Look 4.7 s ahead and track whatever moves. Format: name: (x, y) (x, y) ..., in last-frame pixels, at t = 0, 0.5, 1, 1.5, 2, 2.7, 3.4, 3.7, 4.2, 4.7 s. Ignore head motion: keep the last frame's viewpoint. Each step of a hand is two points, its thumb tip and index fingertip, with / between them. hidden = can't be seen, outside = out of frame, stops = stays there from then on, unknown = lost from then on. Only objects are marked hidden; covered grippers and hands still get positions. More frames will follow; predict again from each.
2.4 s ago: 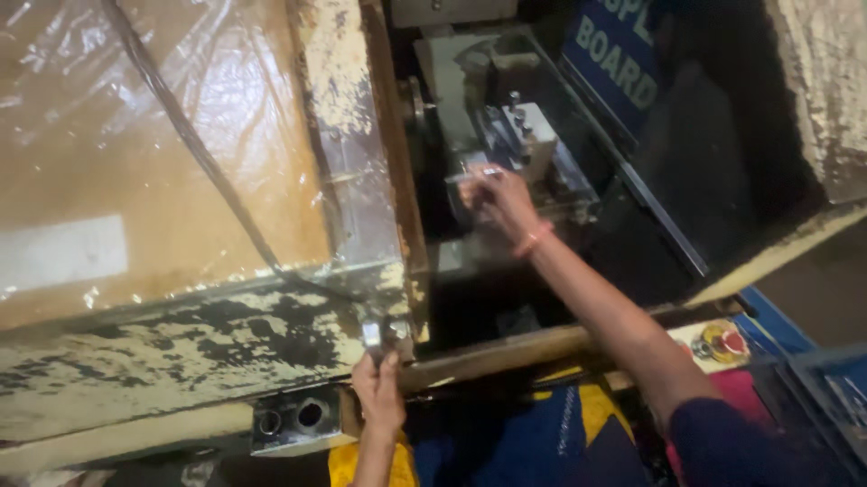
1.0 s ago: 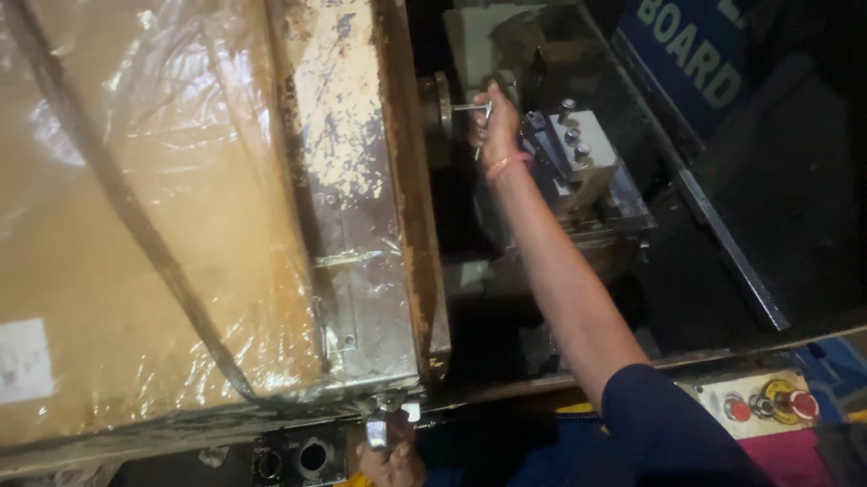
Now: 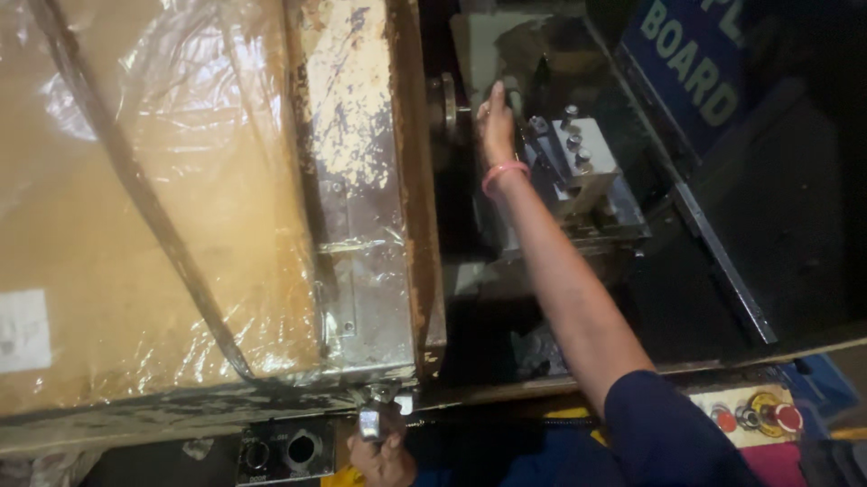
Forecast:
sliding machine door covered with plastic-wrapped cardboard: (74, 331) (74, 331) (74, 331) (74, 331) (74, 331) (231, 390) (367, 350) (458, 357) (489, 296) (541, 270)
thin steel pin: (467, 110) hidden hidden hidden hidden (536, 222) hidden hidden hidden hidden
left hand: (390, 435)/(396, 424) (363, 434)/(341, 424) (256, 465)/(253, 467) (272, 448)/(266, 443) (272, 445)/(261, 438) (405, 439)/(371, 402) (454, 412)/(379, 397) (611, 434)/(570, 383) (752, 387)/(742, 358) (792, 376)/(788, 348)
right hand: (492, 86)/(483, 126) (484, 94)/(481, 104) (456, 101)/(455, 123) (460, 93)/(458, 119) (464, 85)/(462, 111) (543, 228)/(543, 229) outside outside outside/(768, 409) outside/(828, 453)

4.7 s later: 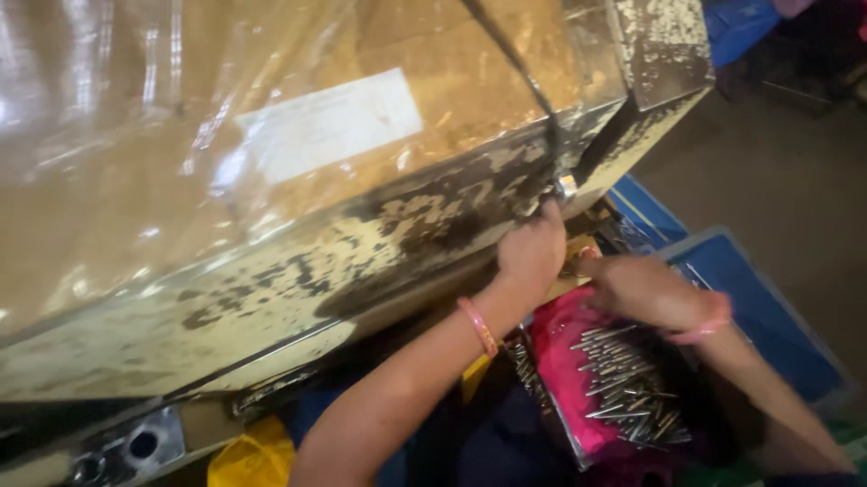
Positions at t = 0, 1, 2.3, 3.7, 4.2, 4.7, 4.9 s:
left hand: (550, 229)/(544, 209) (200, 225)/(185, 155) (225, 218)/(200, 152) (219, 224)/(203, 156) (218, 222)/(201, 158) stops
right hand: (588, 305)/(575, 274) (467, 137)/(449, 70) (479, 137)/(469, 62) (478, 141)/(464, 65) stops

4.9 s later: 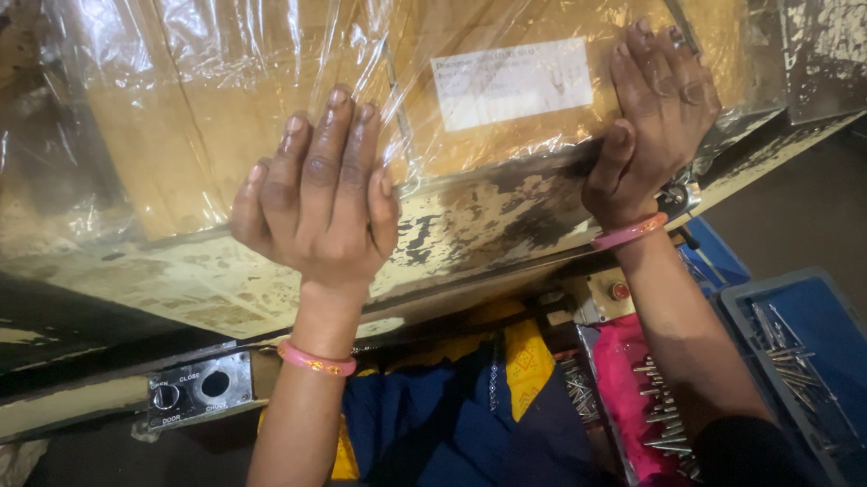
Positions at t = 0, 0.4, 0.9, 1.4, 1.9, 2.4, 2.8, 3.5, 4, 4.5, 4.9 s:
left hand: (379, 162)/(360, 103) (372, 168)/(359, 102) (374, 172)/(361, 105) (379, 165)/(360, 107) (377, 168)/(358, 108) (376, 166)/(357, 108) (372, 167)/(356, 104) (358, 167)/(337, 98) (335, 148)/(314, 107) (331, 171)/(334, 169) (556, 249)/(567, 229)
right hand: (625, 120)/(611, 48) (622, 120)/(609, 49) (624, 122)/(610, 50) (623, 122)/(609, 49) (622, 122)/(609, 50) (621, 119)/(608, 49) (626, 117)/(613, 47) (616, 123)/(614, 53) (595, 125)/(610, 100) (615, 165)/(633, 133) (677, 340)/(677, 337)

